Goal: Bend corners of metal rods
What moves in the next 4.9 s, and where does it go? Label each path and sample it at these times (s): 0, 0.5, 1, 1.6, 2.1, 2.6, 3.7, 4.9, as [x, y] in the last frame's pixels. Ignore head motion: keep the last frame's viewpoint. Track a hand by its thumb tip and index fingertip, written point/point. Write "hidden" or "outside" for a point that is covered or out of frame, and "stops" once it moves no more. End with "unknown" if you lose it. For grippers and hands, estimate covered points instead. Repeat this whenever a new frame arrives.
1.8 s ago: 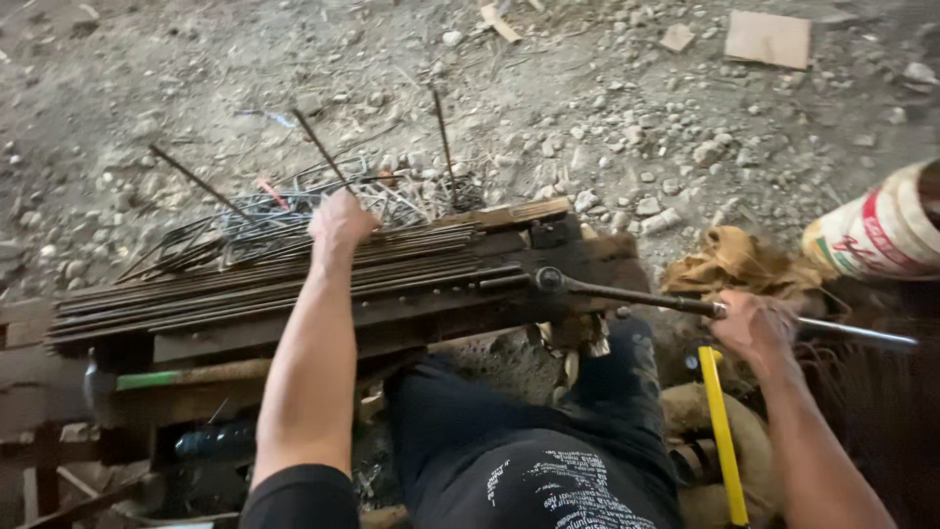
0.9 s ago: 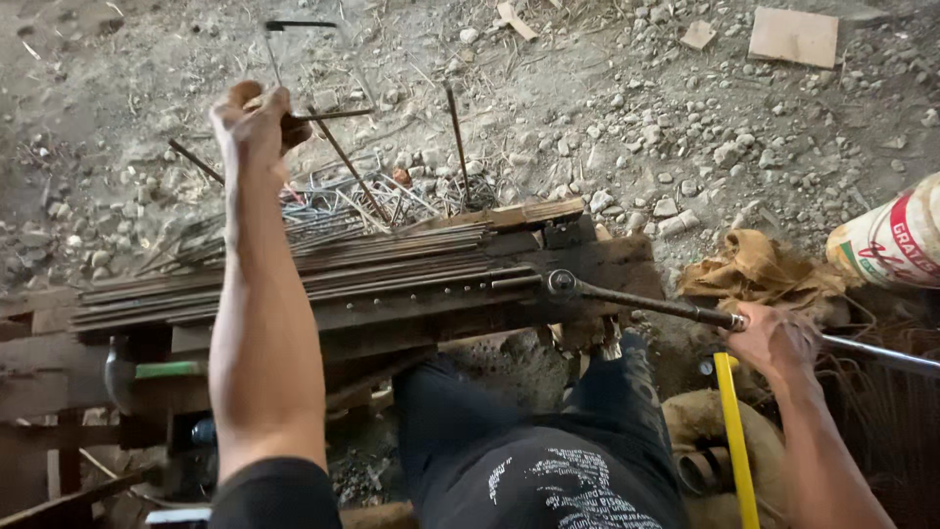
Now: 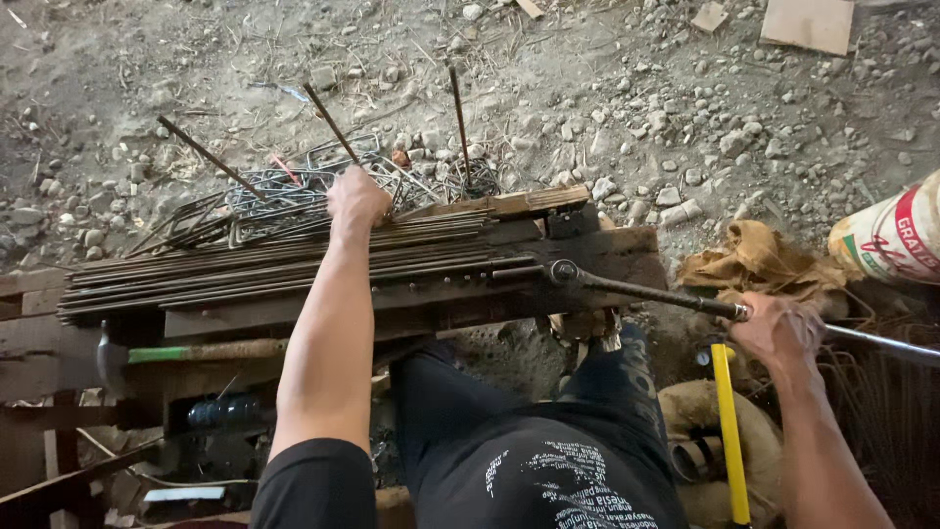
long metal bending lever with chrome handle: [740, 313] [744, 313] [740, 312] [710, 211] [690, 197] [715, 205] [713, 225] [722, 231]
bent metal rod stirrup: hidden [378, 215] [293, 42] hidden hidden hidden hidden hidden
bent metal rod stirrup: hidden hidden hidden hidden [210, 231] [120, 234] [186, 223] [91, 196]
left hand: [380, 212]/[376, 210] [377, 211]/[370, 201] [278, 61]/[257, 26] [305, 231]/[308, 231] [174, 238]/[163, 243] [56, 252]/[52, 217] [158, 215]/[151, 201] [10, 189]/[19, 171]
right hand: [724, 323]/[744, 336] [726, 327]/[750, 337] [715, 322]/[736, 329] [715, 224]/[704, 215] [702, 175]/[706, 178] [705, 227]/[690, 187] [713, 239]/[698, 234] [722, 246]/[708, 232]

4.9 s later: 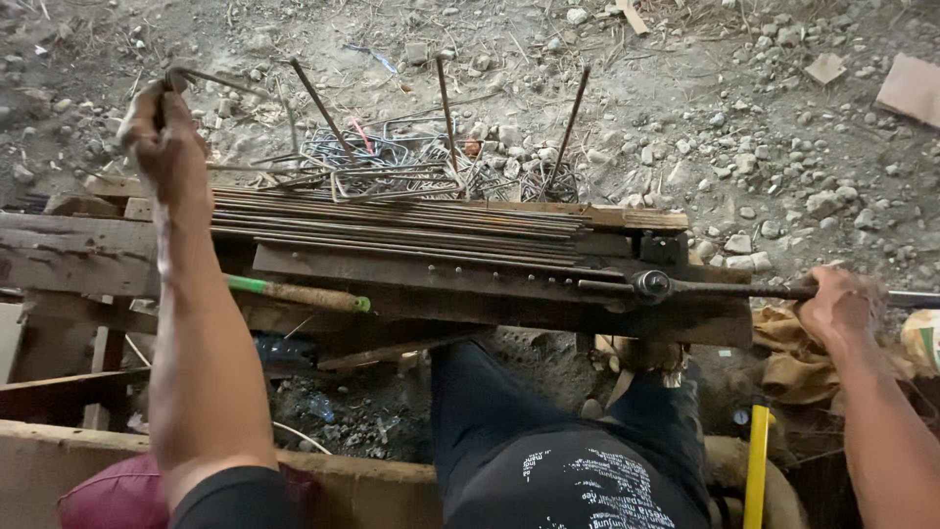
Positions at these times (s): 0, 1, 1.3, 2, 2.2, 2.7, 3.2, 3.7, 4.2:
bent metal rod stirrup: hidden [346, 165] [351, 179] [368, 179] [348, 158] [361, 28] hidden hidden hidden
bent metal rod stirrup: hidden hidden hidden hidden hidden hidden [381, 181] [386, 180] [368, 159]
left hand: [177, 98]/[188, 83] [310, 141]/[312, 128] [321, 199]/[320, 180] [342, 187]/[342, 189] [320, 148]/[315, 152] [308, 37]/[310, 40] [376, 198]/[376, 196] [378, 196]/[374, 200] [346, 147]/[341, 149]
right hand: [822, 309]/[807, 291] [820, 316]/[804, 290] [777, 312]/[804, 289] [823, 320]/[806, 295] [818, 326]/[802, 306] [787, 324]/[794, 283] [817, 314]/[798, 286] stops

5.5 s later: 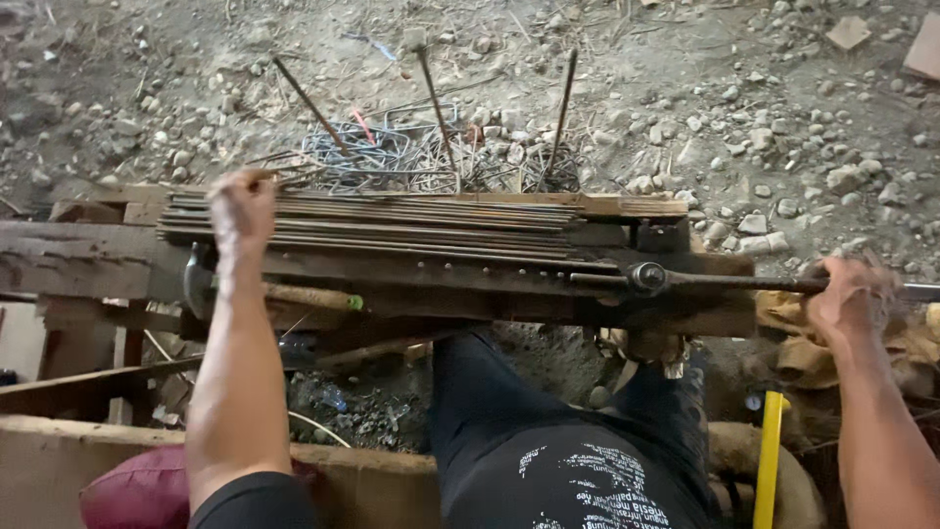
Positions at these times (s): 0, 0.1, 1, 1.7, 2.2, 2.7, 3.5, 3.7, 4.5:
long metal bending lever with chrome handle: [825, 287] [830, 285] [830, 283] [829, 303] [830, 291] [835, 286] [636, 116] stops
bent metal rod stirrup: [316, 176] [344, 174] [332, 105] [421, 166] hidden hidden hidden hidden hidden
bent metal rod stirrup: hidden hidden hidden hidden [289, 179] [293, 167] [270, 169] [270, 172] hidden
left hand: [273, 185]/[276, 174] [306, 190]/[310, 180] [283, 127]/[287, 122] [416, 174]/[409, 148] [413, 205]/[415, 205] [291, 187]/[287, 182] [264, 199]/[253, 165] [247, 198]/[238, 161] [274, 186]/[260, 155]
right hand: [817, 311]/[805, 289] [815, 308]/[805, 282] [806, 305]/[813, 279] [816, 320]/[804, 295] [818, 285]/[837, 273] [791, 304]/[800, 279] [268, 182]/[277, 210] [288, 195]/[284, 175] [550, 115]/[534, 113]

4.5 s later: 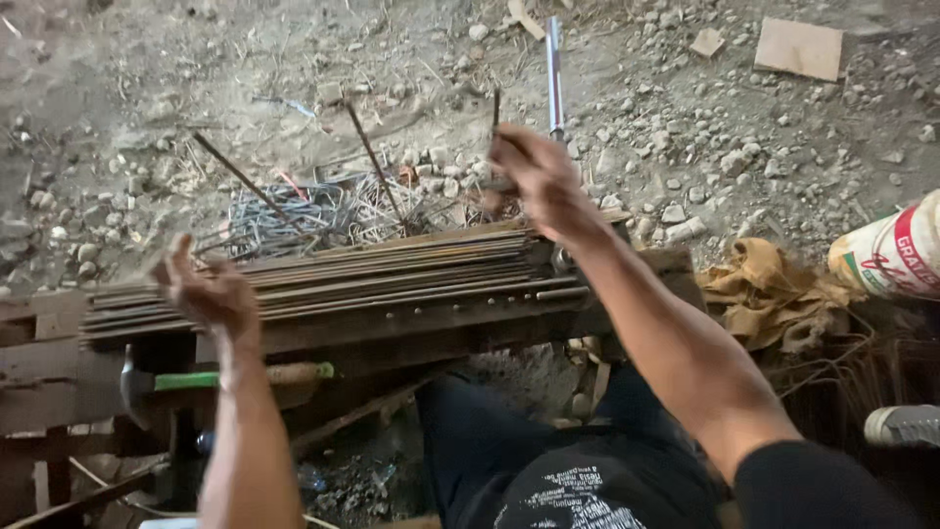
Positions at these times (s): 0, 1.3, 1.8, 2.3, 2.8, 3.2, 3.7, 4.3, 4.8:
claw hammer with green and wood handle: [203, 379] [203, 379] [203, 379] [203, 379] [203, 379] [203, 379] [209, 386] [321, 420] [544, 354]
thin straight metal rod: hidden [422, 240] [466, 262] [488, 302] [573, 298] [565, 286] [561, 282] [558, 271] [573, 256]
left hand: [216, 265]/[197, 236] [389, 258]/[386, 250] [484, 272]/[488, 266] [504, 319]/[510, 318] [557, 361]/[560, 349] [441, 400]/[433, 398] [287, 378]/[279, 394] [424, 476]/[410, 436] [527, 435]/[511, 431]
right hand: [492, 151]/[475, 151] [576, 204]/[573, 195] [620, 261]/[615, 259] [647, 323]/[641, 319] [575, 365]/[564, 361] [554, 379]/[547, 379] [542, 398]/[542, 383] [509, 394]/[515, 388] [530, 416]/[535, 412]

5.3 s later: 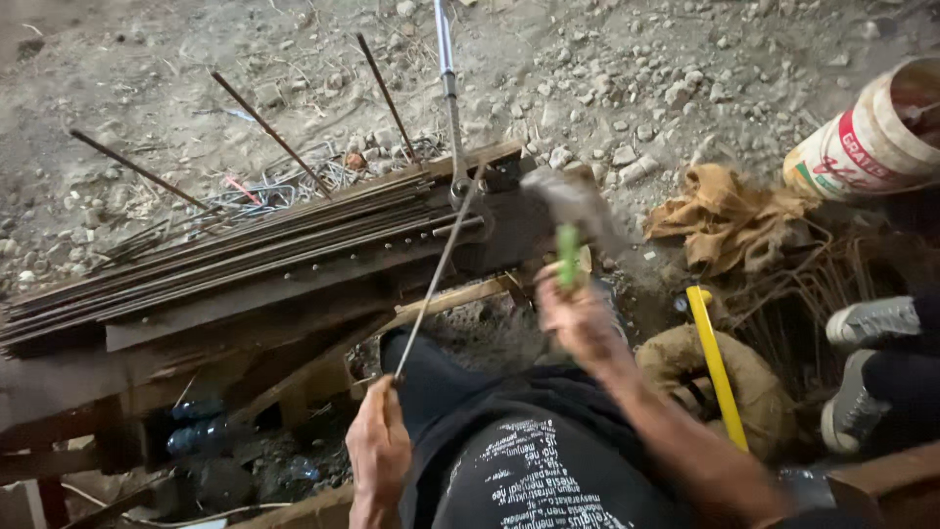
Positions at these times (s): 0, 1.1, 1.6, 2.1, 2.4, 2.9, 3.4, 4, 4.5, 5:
claw hammer with green and wood handle: [567, 264] [686, 206] [668, 206] [613, 228] [668, 195] [627, 217] [605, 232] [614, 234] [620, 216] [639, 228]
thin straight metal rod: [445, 257] [500, 273] [488, 299] [479, 311] [514, 255] [544, 207] [529, 245] [515, 272] [490, 301] [523, 260]
left hand: [394, 399]/[396, 381] [395, 454]/[402, 419] [375, 481]/[378, 463] [384, 474]/[390, 443] [433, 394]/[439, 364] [456, 354]/[462, 316] [432, 405]/[438, 383] [422, 437]/[431, 419] [385, 496]/[390, 459] [441, 434]/[448, 421]
right hand: [541, 295]/[539, 287] [660, 243]/[661, 249] [638, 239]/[641, 234] [621, 246]/[622, 254] [647, 233]/[644, 235] [620, 247]/[621, 248] [612, 262]/[617, 271] [620, 265]/[629, 277] [626, 247]/[631, 254] [628, 258]/[639, 274]

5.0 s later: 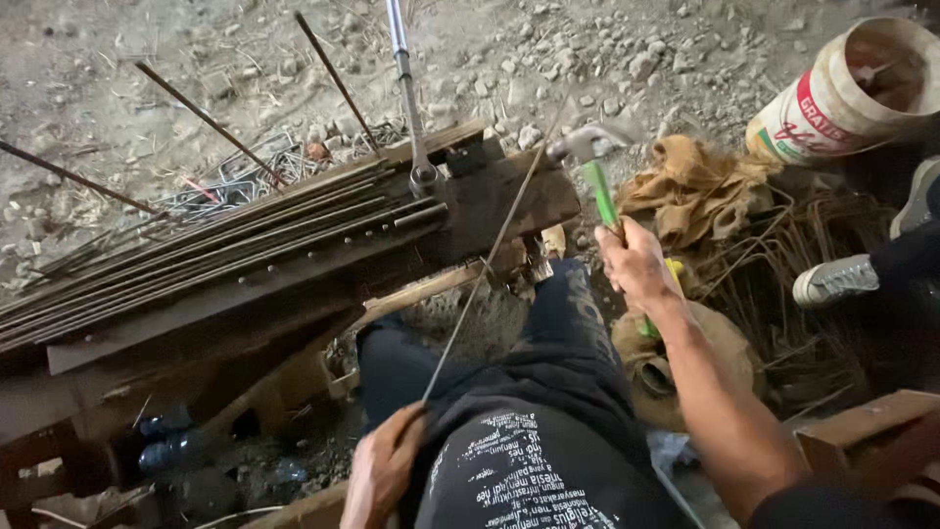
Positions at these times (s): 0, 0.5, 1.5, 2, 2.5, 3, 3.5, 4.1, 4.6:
claw hammer with green and wood handle: [607, 210] [640, 240] [588, 231] [587, 239] [583, 214] [595, 195] [611, 180] [578, 226] [587, 222]
thin straight metal rod: [495, 250] [523, 227] [498, 244] [471, 280] [455, 316] [468, 293] [486, 262] [498, 238] [488, 240]
left hand: [422, 433]/[429, 418] [499, 325]/[512, 322] [462, 326]/[462, 333] [370, 466]/[373, 478] [355, 506]/[367, 516] [366, 504]/[377, 507] [385, 476]/[399, 483] [409, 395]/[419, 419] [436, 333]/[447, 344]
right hand: [599, 241]/[610, 257] [626, 273]/[633, 285] [586, 263]/[592, 266] [594, 262]/[599, 272] [597, 234]/[597, 242] [602, 224]/[603, 237] [610, 220]/[611, 231] [584, 250]/[598, 264] [587, 250]/[587, 266]

